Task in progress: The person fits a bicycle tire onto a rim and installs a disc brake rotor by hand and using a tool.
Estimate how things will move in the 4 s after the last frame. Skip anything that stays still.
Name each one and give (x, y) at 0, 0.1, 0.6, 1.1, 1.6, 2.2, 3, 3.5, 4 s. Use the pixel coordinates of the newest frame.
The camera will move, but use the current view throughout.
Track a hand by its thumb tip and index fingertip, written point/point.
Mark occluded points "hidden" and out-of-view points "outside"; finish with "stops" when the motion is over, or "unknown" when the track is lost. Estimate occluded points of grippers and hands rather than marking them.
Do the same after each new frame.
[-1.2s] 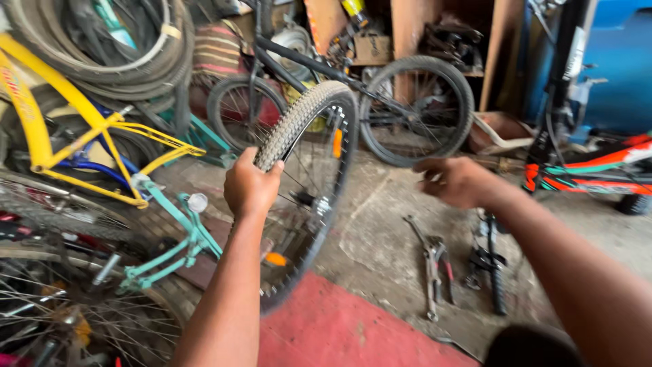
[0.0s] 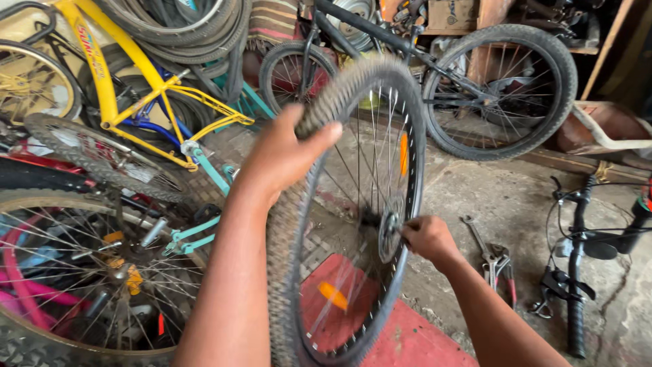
knobby-tired bicycle wheel with disc rotor and orange reflectors: (351, 214) (345, 215) (343, 221) (347, 218) (347, 216) (347, 215) (347, 213) (363, 210) (370, 208)
left hand: (337, 130)/(322, 120) (317, 131)/(321, 127) (340, 235)/(343, 218) (353, 230)/(358, 213) (353, 234)/(355, 217) (355, 227)/(360, 216) (352, 213)/(358, 212) (340, 113)/(348, 112) (381, 95)/(366, 78)
right hand: (400, 226)/(403, 236) (400, 226)/(404, 240) (402, 238)/(405, 233) (421, 232)/(408, 223) (409, 244)/(409, 224) (404, 244)/(407, 226) (407, 236)/(410, 227) (457, 171)/(458, 173) (516, 204)/(523, 191)

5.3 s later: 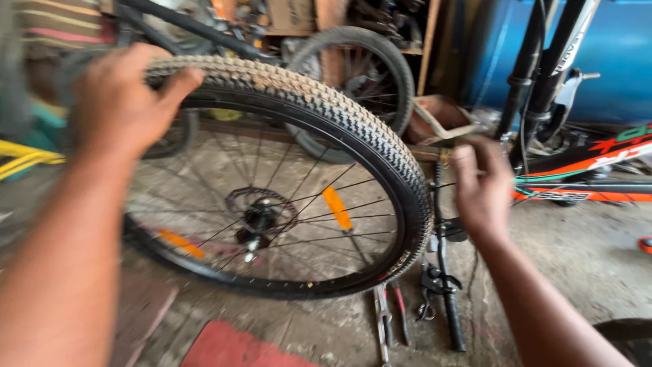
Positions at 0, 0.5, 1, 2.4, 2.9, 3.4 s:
knobby-tired bicycle wheel with disc rotor and orange reflectors: (263, 194) (238, 174) (150, 75) outside hidden hidden
left hand: (201, 86)/(164, 64) (252, 108)/(218, 65) outside outside outside unknown
right hand: (459, 150)/(459, 142) (389, 156)/(410, 124) (324, 162)/(358, 143) unknown

